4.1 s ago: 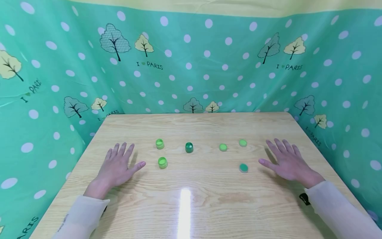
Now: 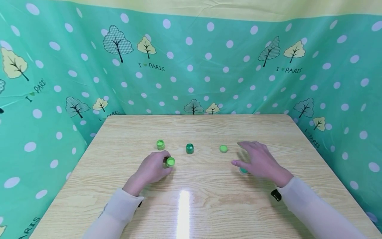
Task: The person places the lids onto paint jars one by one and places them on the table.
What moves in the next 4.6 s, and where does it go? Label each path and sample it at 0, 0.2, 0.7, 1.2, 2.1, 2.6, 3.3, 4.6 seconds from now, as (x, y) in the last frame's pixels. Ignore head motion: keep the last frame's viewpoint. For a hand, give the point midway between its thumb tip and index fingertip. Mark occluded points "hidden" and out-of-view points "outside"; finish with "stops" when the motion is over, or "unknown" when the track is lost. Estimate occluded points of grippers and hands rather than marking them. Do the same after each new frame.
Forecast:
light green paint jar: (169, 162) (171, 163) (175, 164) (178, 165) (183, 166) (185, 167) (187, 167) (190, 169)
left hand: (168, 166) (170, 166) (174, 168) (176, 169) (181, 171) (182, 172) (184, 172) (189, 173)
right hand: (235, 153) (233, 153) (229, 151) (226, 150) (218, 148) (219, 149) (221, 151) (215, 156)

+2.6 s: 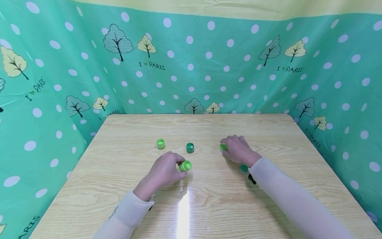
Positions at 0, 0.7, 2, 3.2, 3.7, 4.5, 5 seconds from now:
light green paint jar: (185, 167) (187, 167) (191, 168) (195, 168) stops
light green lid: (224, 147) (224, 148) (219, 153) (209, 162) (204, 166) (202, 167) (201, 167)
left hand: (182, 172) (185, 171) (189, 173) (193, 173) stops
right hand: (220, 148) (221, 151) (215, 155) (204, 165) (200, 169) (198, 170) (197, 170)

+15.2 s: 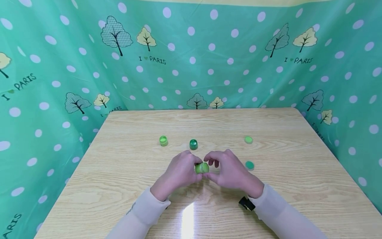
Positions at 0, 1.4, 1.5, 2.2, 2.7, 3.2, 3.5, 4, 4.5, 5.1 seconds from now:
light green paint jar: (199, 169) (199, 169) (199, 169) (199, 169) (199, 169) (199, 169) (199, 169) (199, 168) (198, 167) (191, 161)
light green lid: (205, 167) (205, 166) (205, 166) (206, 167) (206, 167) (205, 168) (205, 167) (205, 168) (204, 166) (194, 159)
left hand: (200, 174) (199, 172) (199, 172) (200, 174) (200, 174) (198, 174) (198, 174) (198, 175) (199, 172) (190, 163)
right hand: (202, 171) (205, 173) (205, 173) (203, 172) (203, 172) (203, 173) (203, 173) (203, 173) (204, 167) (209, 161)

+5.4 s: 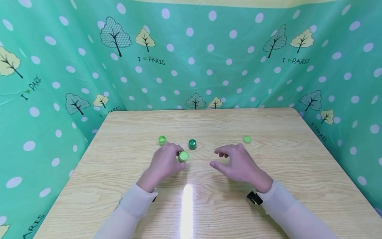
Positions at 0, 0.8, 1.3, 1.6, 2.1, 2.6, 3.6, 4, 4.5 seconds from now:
light green paint jar: (182, 157) (160, 152) (155, 153) stops
light green lid: (184, 156) (162, 150) (155, 151) (155, 151) hidden hidden hidden hidden hidden
left hand: (181, 162) (160, 154) (152, 155) (151, 153) (157, 143) (161, 144) (158, 144) (158, 144) (162, 144)
right hand: (211, 159) (221, 160) (223, 160) (224, 160) (225, 159) (230, 153) (236, 150) (237, 148) (239, 145)

